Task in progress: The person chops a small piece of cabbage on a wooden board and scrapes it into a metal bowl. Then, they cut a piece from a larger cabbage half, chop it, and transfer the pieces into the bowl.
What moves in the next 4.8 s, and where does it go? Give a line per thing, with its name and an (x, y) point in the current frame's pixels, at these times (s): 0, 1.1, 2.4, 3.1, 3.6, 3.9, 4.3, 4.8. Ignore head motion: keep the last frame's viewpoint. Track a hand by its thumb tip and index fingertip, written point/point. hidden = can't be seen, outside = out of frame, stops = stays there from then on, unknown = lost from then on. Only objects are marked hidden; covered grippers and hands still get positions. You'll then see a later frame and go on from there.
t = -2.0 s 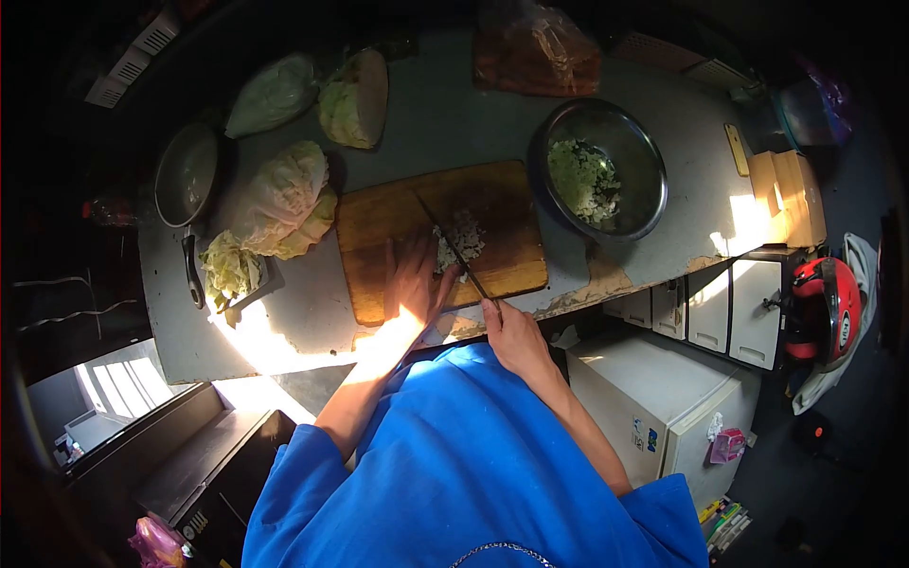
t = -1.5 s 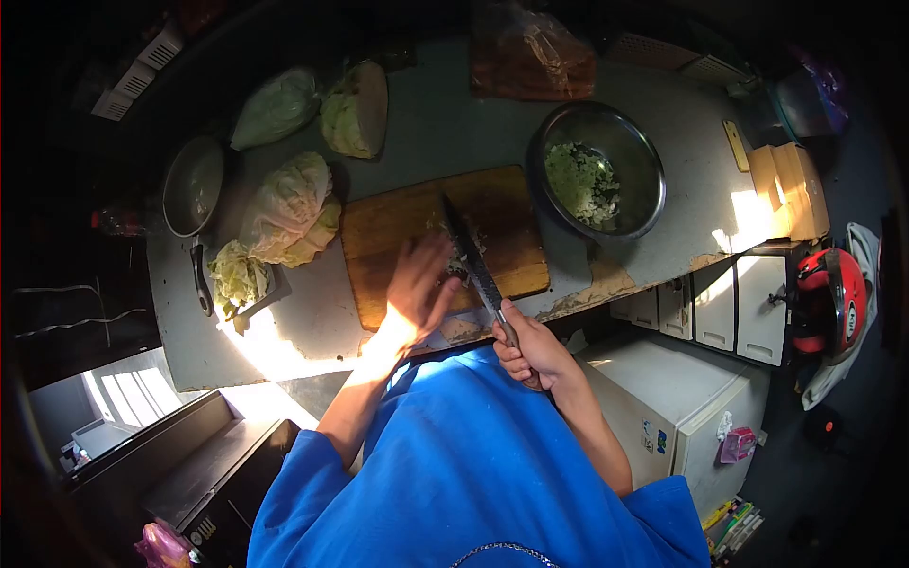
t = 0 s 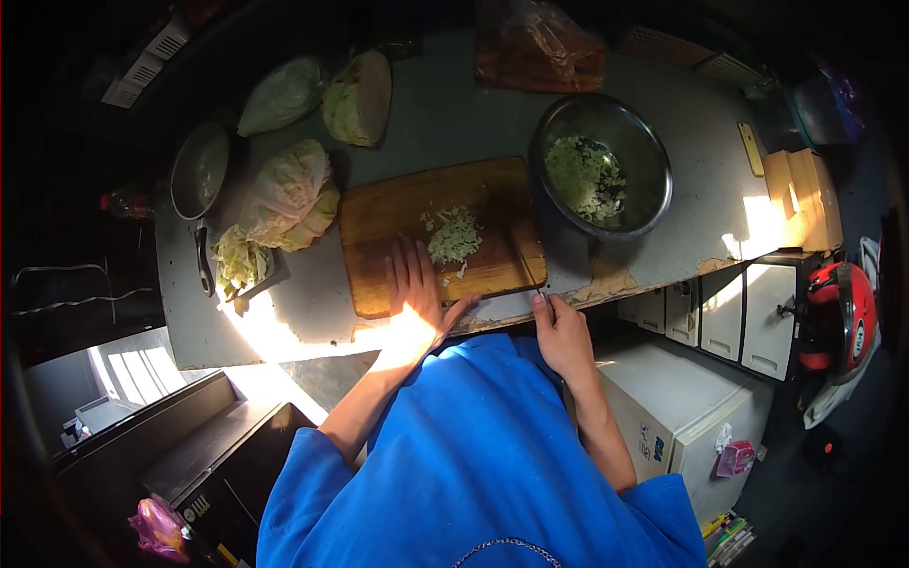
kitchen knife: (524, 264) (496, 276) (501, 266) (490, 265) (560, 255) (629, 211) (646, 229) (528, 242)
pile of chopped cabbage: (453, 237) (458, 240) (449, 237) (467, 219) (529, 195) (596, 189) stops
left hand: (473, 292)/(420, 243) (473, 284)/(440, 218) (452, 264)/(418, 226) (471, 239)/(459, 195) (543, 216)/(534, 163) (598, 189)/(603, 148) (580, 186)/(580, 181) (447, 259)/(394, 208)
right hand: (537, 295)/(544, 313) (514, 319)/(522, 330) (520, 304)/(515, 335) (521, 299)/(517, 336) (586, 294)/(579, 338) (647, 265)/(638, 299) (651, 258)/(649, 286) (552, 285)/(550, 318)

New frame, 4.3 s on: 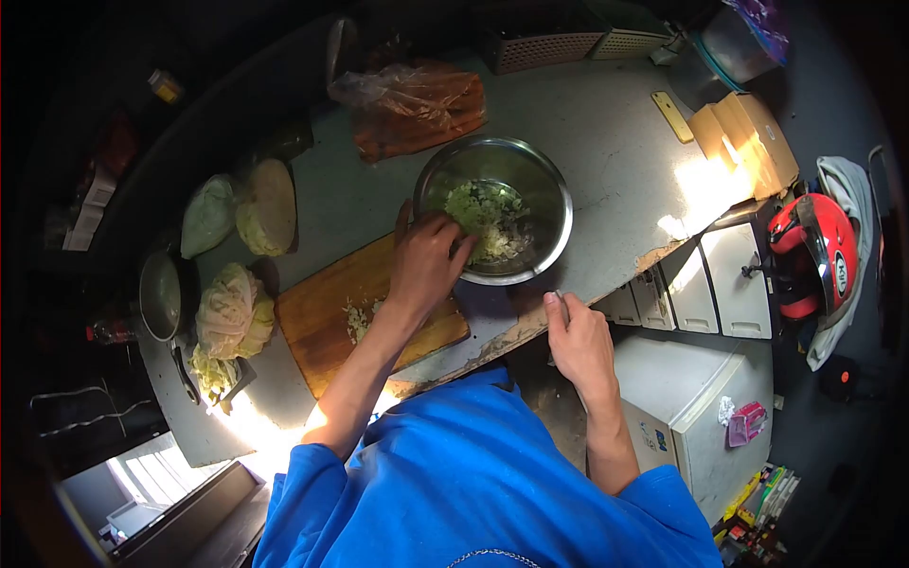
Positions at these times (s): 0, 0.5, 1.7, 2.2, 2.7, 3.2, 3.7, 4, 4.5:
kitchen knife: (540, 266) (439, 305) (441, 333) (546, 260) (552, 213) (547, 230) (541, 232) (549, 227) (547, 227)
metal mixing bowl: (493, 210) (493, 210) (493, 210) (493, 210) (494, 209) (487, 232) stops
left hand: (461, 245)/(461, 240) (368, 341)/(314, 306) (405, 307)/(392, 262) (461, 225)/(462, 215) (490, 248)/(502, 211) (462, 242)/(480, 208) (457, 248)/(477, 234) (498, 262)/(522, 220) (488, 254)/(496, 248)
right hand: (549, 295)/(560, 319) (469, 339)/(479, 367) (473, 361)/(480, 398) (562, 294)/(571, 320) (577, 271)/(577, 285) (568, 284)/(567, 303) (564, 282)/(565, 296) stops

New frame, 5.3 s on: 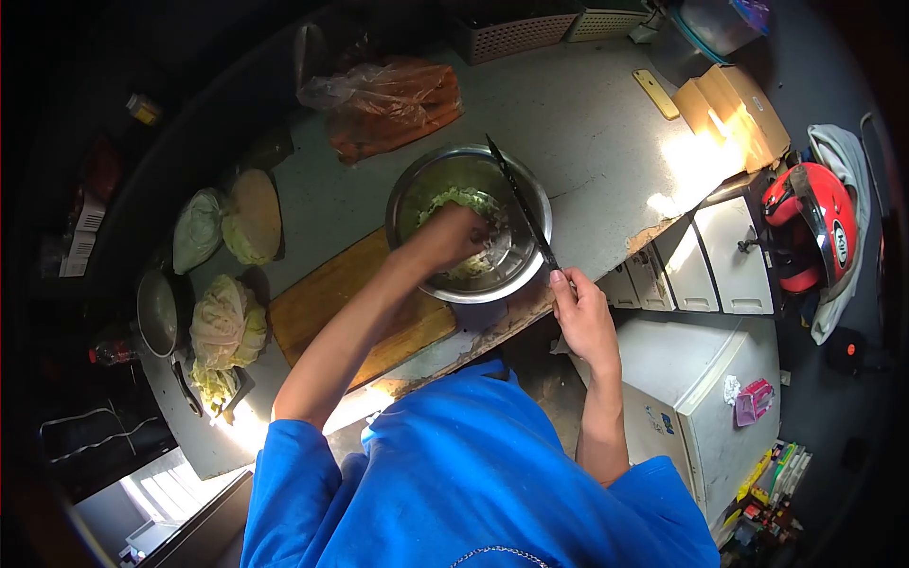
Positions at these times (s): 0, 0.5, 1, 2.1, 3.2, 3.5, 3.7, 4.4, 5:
kitchen knife: (530, 214) (514, 227) (521, 226) (522, 226) (401, 346) (397, 351) (417, 338) (511, 258) (435, 313)
left hand: (474, 247)/(480, 243) (456, 250)/(469, 239) (453, 257)/(484, 227) (459, 233)/(476, 206) (362, 337)/(342, 309) (356, 337)/(338, 307) (366, 315)/(349, 275) (414, 240)/(414, 229) (354, 357)/(309, 324)
right hand: (553, 273)/(556, 290) (537, 277)/(531, 297) (543, 285)/(547, 295) (543, 289)/(549, 296) (433, 370)/(445, 369) (427, 374)/(441, 380) (449, 370)/(463, 384) (543, 314)/(557, 308) (456, 344)/(469, 343)

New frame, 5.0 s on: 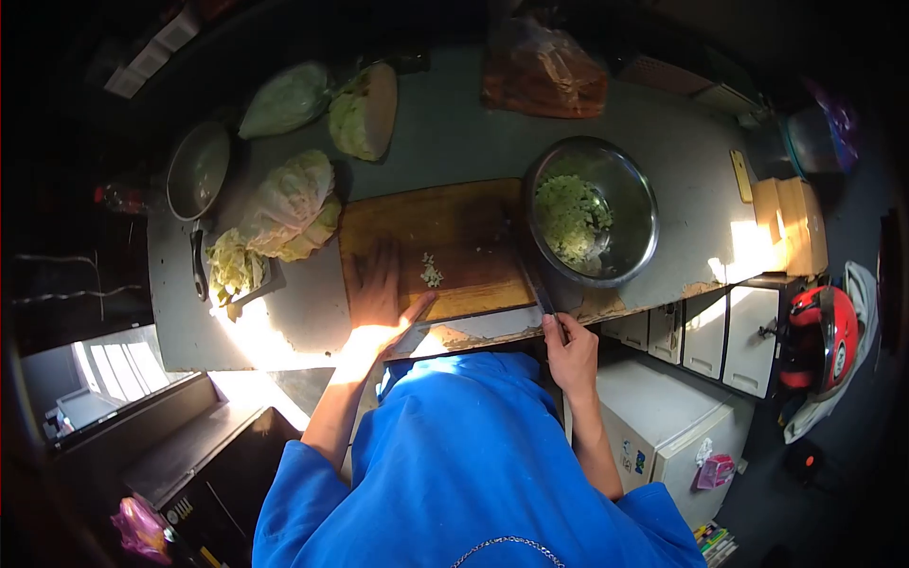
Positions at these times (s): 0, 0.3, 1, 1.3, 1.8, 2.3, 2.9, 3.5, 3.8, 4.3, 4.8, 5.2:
kitchen knife: (533, 280) (471, 295) (581, 267) (631, 280) (511, 280) (461, 301) (634, 258) (624, 264) (632, 276) (639, 255) (662, 237) (504, 281)
left hand: (431, 293)/(395, 241) (431, 280)/(422, 250) (561, 219)/(569, 188) (570, 220)/(577, 206) (396, 285)/(384, 260) (428, 282)/(425, 257) (580, 229)/(583, 212) (611, 245)/(615, 209) (609, 244)/(604, 208) (598, 233)/(584, 192) (612, 245)/(602, 242) (396, 287)/(375, 270)
right hand: (547, 315)/(550, 319) (501, 335)/(503, 347) (593, 328)/(592, 332) (634, 318)/(642, 316) (531, 325)/(535, 332) (494, 338)/(495, 356) (646, 312)/(650, 312) (636, 318)/(624, 325) (648, 326)/(659, 313) (666, 312)/(674, 295) (673, 292)/(665, 297) (546, 327)/(555, 330)

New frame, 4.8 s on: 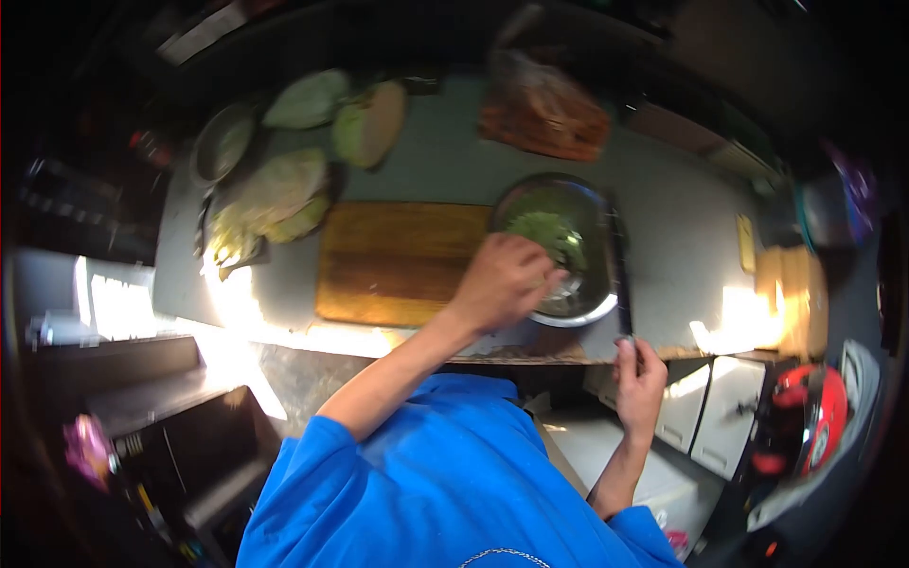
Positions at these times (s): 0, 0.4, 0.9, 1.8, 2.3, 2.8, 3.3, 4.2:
kitchen knife: (622, 283) (449, 296) (401, 227) (420, 246) (425, 254) (403, 260) (426, 254) (421, 265)
pale leafy cabbage chunk: (277, 190) (277, 190) (277, 190) (320, 235) (358, 254) (363, 259) (360, 258) (369, 250)
left hand: (555, 277)/(546, 274) (355, 281)/(340, 262) (259, 230)/(216, 200) (297, 269)/(285, 227) (346, 273)/(327, 240) (352, 302)/(329, 254) (355, 299)/(336, 233) (359, 288)/(350, 233)
right hand: (623, 341)/(617, 346) (477, 348)/(491, 355) (410, 291)/(425, 296) (415, 312)/(427, 320) (419, 316)/(429, 323) (405, 317)/(419, 323) (416, 312)/(428, 314) (415, 315)/(428, 316)

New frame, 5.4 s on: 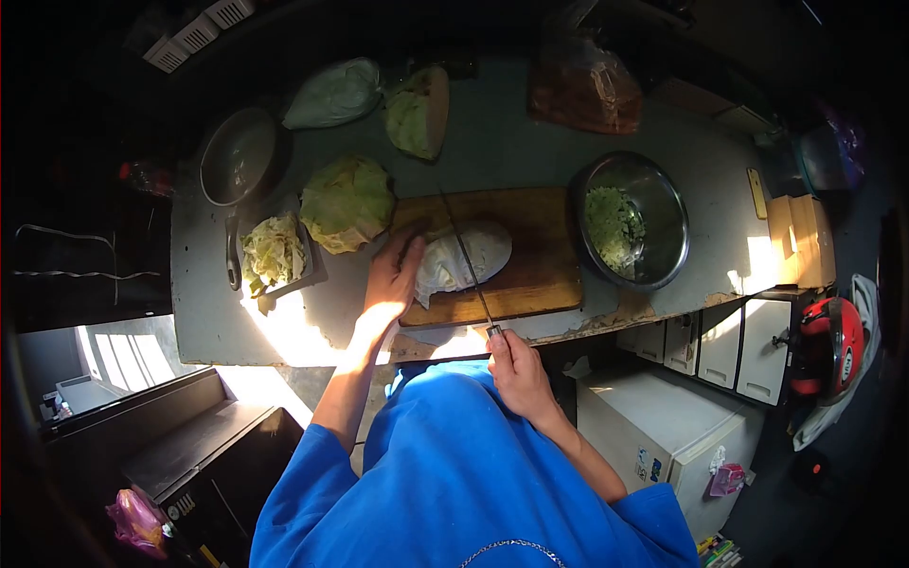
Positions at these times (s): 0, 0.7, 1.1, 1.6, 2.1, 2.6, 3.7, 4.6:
kitchen knife: (472, 273) (504, 267) (518, 259) (541, 242) (519, 203) (533, 189) (544, 171) (522, 182)
pale leafy cabbage chunk: (462, 258) (461, 260) (465, 262) (482, 253) (478, 262) (486, 256) (483, 255) (465, 261)
left hand: (423, 240)/(422, 222) (429, 213)/(420, 194) (464, 298)/(452, 238) (489, 269)/(477, 232) (482, 285)/(468, 256) (476, 290)/(480, 248) (475, 284)/(472, 240) (415, 224)/(439, 223)
right hand: (496, 335)/(490, 350) (512, 331)/(503, 352) (531, 314)/(518, 337) (546, 299)/(539, 320) (503, 272)/(508, 266) (496, 282)/(507, 264) (491, 264)/(508, 246) (488, 254)/(494, 250)

